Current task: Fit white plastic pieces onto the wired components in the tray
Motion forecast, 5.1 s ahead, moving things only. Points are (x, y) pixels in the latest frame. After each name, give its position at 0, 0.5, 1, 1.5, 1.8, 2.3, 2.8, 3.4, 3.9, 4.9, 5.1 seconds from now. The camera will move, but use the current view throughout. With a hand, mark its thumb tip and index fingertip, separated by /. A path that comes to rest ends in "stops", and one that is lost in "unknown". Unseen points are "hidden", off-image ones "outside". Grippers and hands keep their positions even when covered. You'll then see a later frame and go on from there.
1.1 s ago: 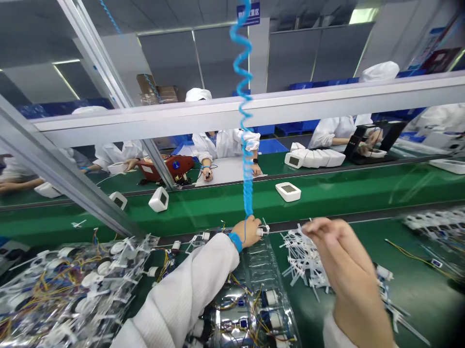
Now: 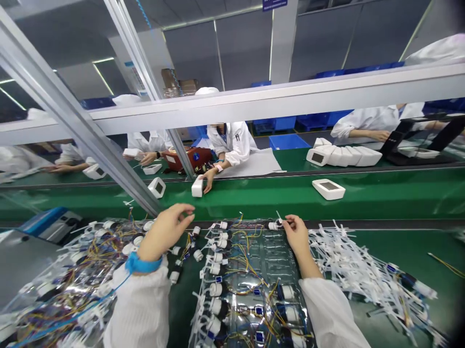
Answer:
black and white wired mini pump: (195, 233) (195, 233) (181, 242) (180, 243) (187, 243) (185, 246) (163, 250) (171, 238) (163, 242) (171, 243) (170, 241)
left hand: (199, 216)/(200, 211) (185, 231)/(188, 231) (159, 208)/(166, 207) (169, 210)/(176, 210) (156, 207)/(164, 207) (185, 217)/(186, 221) (147, 209)/(157, 212) (156, 210)/(162, 210) (130, 211)/(138, 210) (164, 209)/(170, 209) (156, 209)/(163, 211)
right hand: (283, 217)/(285, 218) (291, 220)/(293, 225) (239, 251)/(240, 261) (186, 233)/(189, 233) (196, 230)/(199, 232) (197, 221)/(200, 225) (200, 221)/(204, 224) (194, 231)/(197, 232) (199, 250)/(194, 251) (183, 254)/(184, 251) (188, 253)/(189, 250)

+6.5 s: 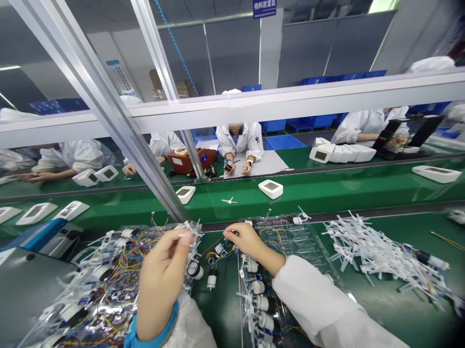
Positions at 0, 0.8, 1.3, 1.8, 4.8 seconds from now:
black and white wired mini pump: (195, 270) (188, 280) (216, 275) hidden hidden
left hand: (196, 240)/(194, 240) (187, 236)/(188, 237) (205, 241)/(209, 242) outside (225, 240)/(230, 248)
right hand: (223, 232)/(224, 234) (228, 224)/(229, 221) (240, 250)/(235, 242) unknown

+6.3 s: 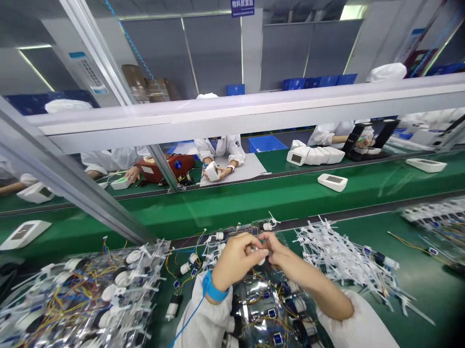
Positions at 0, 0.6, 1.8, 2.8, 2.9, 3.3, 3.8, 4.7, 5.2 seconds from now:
black and white wired mini pump: (262, 255) (259, 252) (224, 250) (291, 298) (283, 309) (277, 313) (270, 317) (290, 263) (284, 235)
white plastic tube connector: hidden hidden hidden hidden hidden hidden (313, 241) (253, 235) (253, 253)
left hand: (265, 252)/(261, 251) (264, 245)/(263, 247) (225, 252)/(230, 244) (289, 233)/(287, 234) (300, 251)/(300, 248) (319, 271)/(315, 270) (311, 246)/(312, 247) (252, 240)/(244, 236) (253, 251)/(261, 246)
right hand: (268, 259)/(258, 242) (266, 249)/(252, 229) (272, 248)/(270, 251) (318, 336)/(278, 309) outside/(268, 317) unknown

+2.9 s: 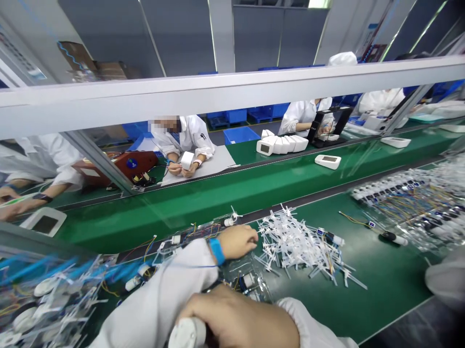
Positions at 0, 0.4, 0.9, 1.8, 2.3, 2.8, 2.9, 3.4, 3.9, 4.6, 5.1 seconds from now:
black and white wired mini pump: (188, 334) (186, 338) (183, 341) (203, 276) (213, 238) (216, 241) (215, 240) (202, 251) (201, 252) (199, 254) (197, 258)
white plastic tube connector: hidden hidden (268, 232) (186, 241) (183, 262) (183, 265) (189, 257) (192, 249) (192, 250) (190, 251) (189, 252)
left hand: (254, 244)/(255, 241) (274, 260)/(271, 259) (265, 237)/(266, 238) (181, 248)/(178, 243) (183, 260)/(194, 252) (176, 269)/(188, 262) (190, 257)/(195, 249) (184, 247)/(196, 243) (191, 248)/(194, 247) (190, 250)/(193, 250) (186, 250)/(192, 254)

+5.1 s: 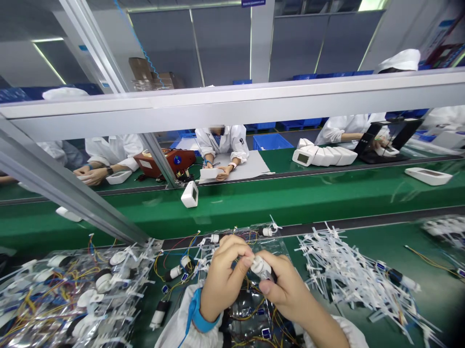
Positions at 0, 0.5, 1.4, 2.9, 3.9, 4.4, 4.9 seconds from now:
black and white wired mini pump: (262, 268) (261, 268) (266, 277) (256, 269) (254, 262) stops
white plastic tube connector: (251, 259) hidden hidden (238, 247) (243, 249) (248, 246) (248, 247)
left hand: (250, 256)/(253, 262) (254, 257)/(256, 262) (256, 269)/(256, 271) (229, 235)/(218, 225) (243, 256)/(246, 266) (247, 259)/(251, 263) (246, 259)/(252, 266)
right hand: (258, 284)/(255, 279) (254, 280)/(257, 280) (263, 294)/(263, 290) (247, 279)/(258, 285) (245, 273)/(247, 272) stops

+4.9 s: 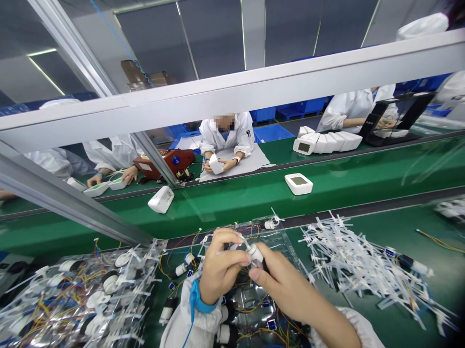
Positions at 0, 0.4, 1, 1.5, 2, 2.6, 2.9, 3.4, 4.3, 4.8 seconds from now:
black and white wired mini pump: (256, 255) (255, 259) (256, 261) (257, 261) (260, 255) (258, 258) (259, 259) (262, 257) (259, 267) (257, 264)
white plastic tube connector: (245, 243) (245, 248) (248, 253) (251, 252) (252, 246) (248, 249) (249, 252) (253, 250) (248, 263) (239, 256)
left hand: (243, 255)/(249, 261) (247, 259)/(250, 264) (249, 264)/(252, 268) (250, 267)/(253, 268) (254, 259)/(256, 262) (249, 263)/(250, 262) (248, 261)/(250, 265) (255, 261)/(258, 266) (248, 273)/(253, 279) (243, 290)/(254, 280)
right hand: (247, 267)/(249, 265) (246, 273)/(248, 270) (249, 278)/(255, 275) (251, 277)/(257, 275) (253, 267)/(261, 266) (251, 270)/(254, 271) (253, 272)/(255, 272) (256, 269)/(263, 272) (256, 281)/(254, 279) (254, 275)/(251, 267)

